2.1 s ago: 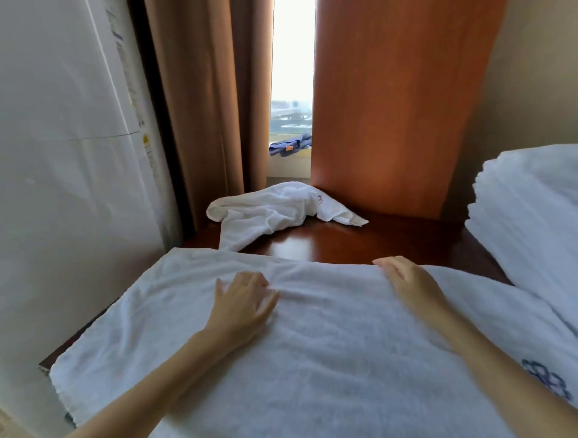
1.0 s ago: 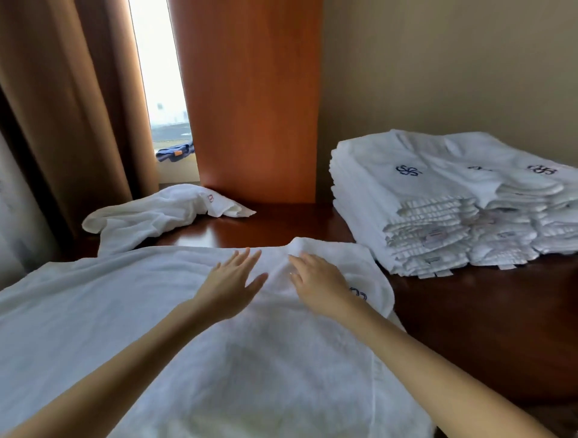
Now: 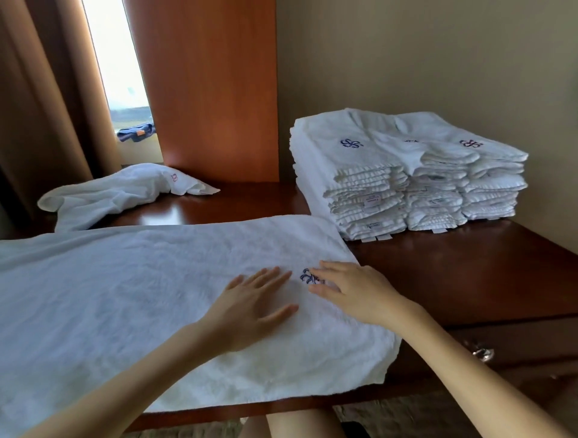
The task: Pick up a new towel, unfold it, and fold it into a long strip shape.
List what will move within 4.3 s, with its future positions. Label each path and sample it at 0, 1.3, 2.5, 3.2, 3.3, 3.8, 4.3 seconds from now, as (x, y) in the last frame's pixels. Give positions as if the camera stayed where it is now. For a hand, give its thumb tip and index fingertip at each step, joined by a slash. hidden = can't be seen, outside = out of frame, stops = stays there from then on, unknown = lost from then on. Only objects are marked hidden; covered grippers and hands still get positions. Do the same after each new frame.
white towel with blue flower logo: (149, 303) (188, 300) (201, 300) (208, 301) (209, 302) (214, 299) (184, 307)
left hand: (295, 303)/(291, 264) (229, 219)/(235, 213) (250, 243)/(257, 242) (258, 259)/(275, 257) (264, 264)/(276, 264) (273, 267)/(282, 269) (197, 264)/(209, 253)
right hand: (311, 282)/(310, 268) (292, 218)/(289, 207) (330, 241)/(321, 239) (343, 251)/(333, 248) (341, 261)/(334, 258) (295, 260)/(290, 233) (243, 222)/(257, 231)

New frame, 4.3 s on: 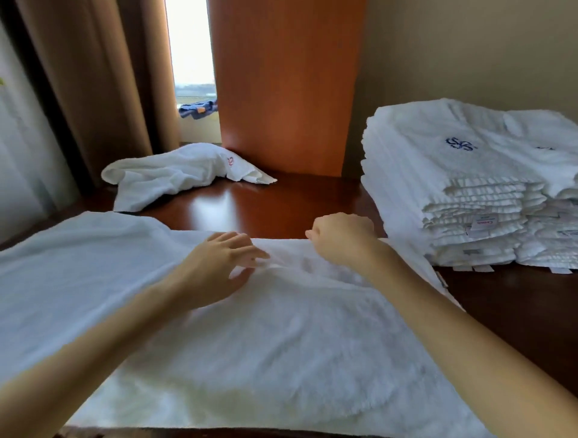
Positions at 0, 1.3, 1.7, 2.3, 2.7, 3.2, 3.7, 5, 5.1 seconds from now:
white towel with blue flower logo: (235, 316) (212, 317) (201, 309) (196, 313) (196, 303) (182, 313) (185, 313) (210, 330) (215, 328)
left hand: (253, 268)/(268, 258) (50, 270)/(58, 244) outside/(16, 225) (9, 258)/(29, 248) (7, 247)/(40, 225) outside/(24, 255) (82, 272)/(97, 244) (308, 291)/(312, 255) (339, 288)/(343, 253)
right hand: (310, 225)/(323, 238) (183, 280)/(160, 264) (175, 271)/(159, 241) (174, 278)/(156, 251) (170, 277)/(156, 251) (167, 283)/(140, 258) (166, 282)/(142, 260) (358, 302)/(365, 265) (362, 298)/(361, 264)

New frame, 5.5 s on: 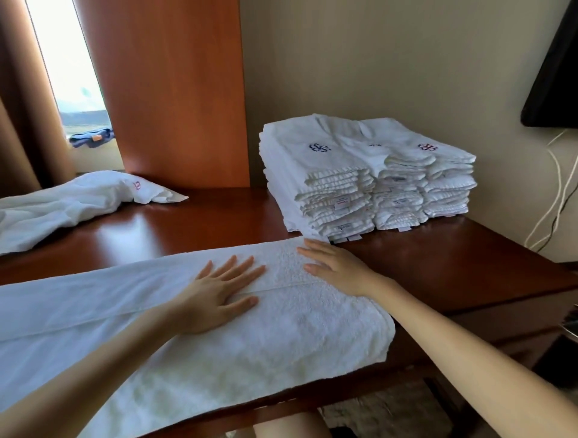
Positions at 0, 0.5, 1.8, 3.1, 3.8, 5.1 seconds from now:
white towel with blue flower logo: (131, 316) (134, 318) (124, 339) (134, 319) (139, 311) (135, 298)
left hand: (254, 298)/(265, 262) (256, 298)/(263, 262) (277, 345)/(284, 311) (258, 344)/(262, 337) (229, 247)/(223, 256) (228, 252)/(219, 254)
right hand: (304, 266)/(298, 246) (304, 270)/(304, 245) (345, 272)/(348, 276) (356, 263)/(356, 274) (325, 229)/(332, 237) (266, 255)/(266, 239)

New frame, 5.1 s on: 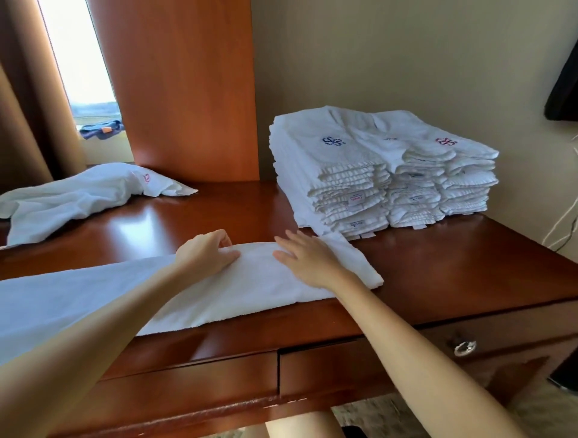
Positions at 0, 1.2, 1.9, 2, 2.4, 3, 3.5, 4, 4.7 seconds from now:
white towel with blue flower logo: (144, 294) (104, 316) (25, 359) (54, 336) (95, 310) (103, 312) (82, 312) (99, 305) (107, 304)
left hand: (237, 248)/(228, 250) outside outside outside outside outside outside outside outside
right hand: (276, 252)/(276, 235) outside outside outside (25, 298)/(58, 302) (35, 297)/(61, 289) outside/(11, 283) (24, 287)/(24, 272) (57, 289)/(52, 281)

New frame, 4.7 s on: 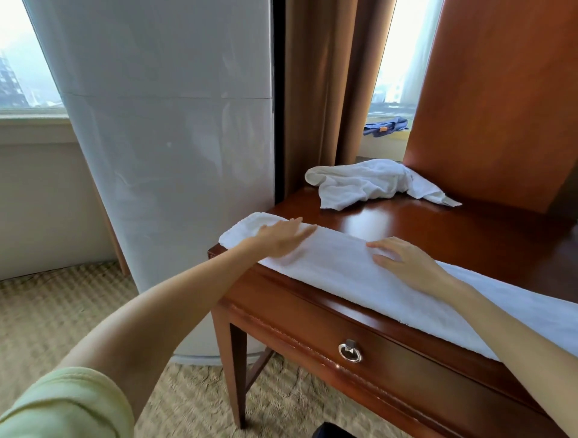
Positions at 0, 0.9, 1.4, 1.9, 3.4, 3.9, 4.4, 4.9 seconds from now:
white towel with blue flower logo: (397, 284) (393, 283) (390, 284) (395, 282) (402, 287) (414, 288) (432, 292) (445, 296)
left hand: (310, 229)/(302, 218) (257, 212)/(261, 208) (297, 214)/(304, 202) (263, 219)/(258, 213) (324, 244)/(325, 227) outside outside outside
right hand: (372, 256)/(365, 247) (378, 251)/(376, 252) (377, 253)/(374, 252) (381, 254)/(376, 251) (440, 292)/(431, 266) outside outside outside

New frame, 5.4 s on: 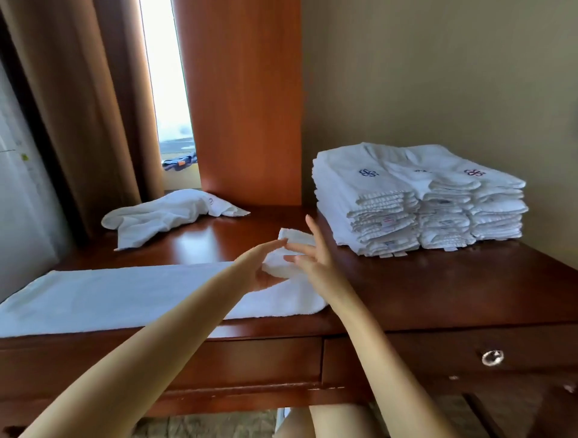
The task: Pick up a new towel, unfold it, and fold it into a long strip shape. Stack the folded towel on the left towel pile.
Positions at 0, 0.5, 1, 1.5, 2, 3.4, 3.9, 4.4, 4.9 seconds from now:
white towel with blue flower logo: (190, 291) (190, 289) (150, 280) (118, 295) (108, 300) (170, 291) (279, 196) (363, 130) (360, 169)
left hand: (290, 245)/(285, 255) (177, 258)/(175, 244) (107, 249)/(104, 224) outside/(18, 281) outside (92, 297)/(60, 292) unknown
right hand: (297, 257)/(303, 218) (226, 294)/(235, 248) (182, 281)/(173, 249) (192, 292)/(151, 271) (197, 294)/(161, 273) (231, 266)/(249, 260) (339, 181)/(340, 171) (409, 85)/(405, 77) (337, 130)/(332, 113)

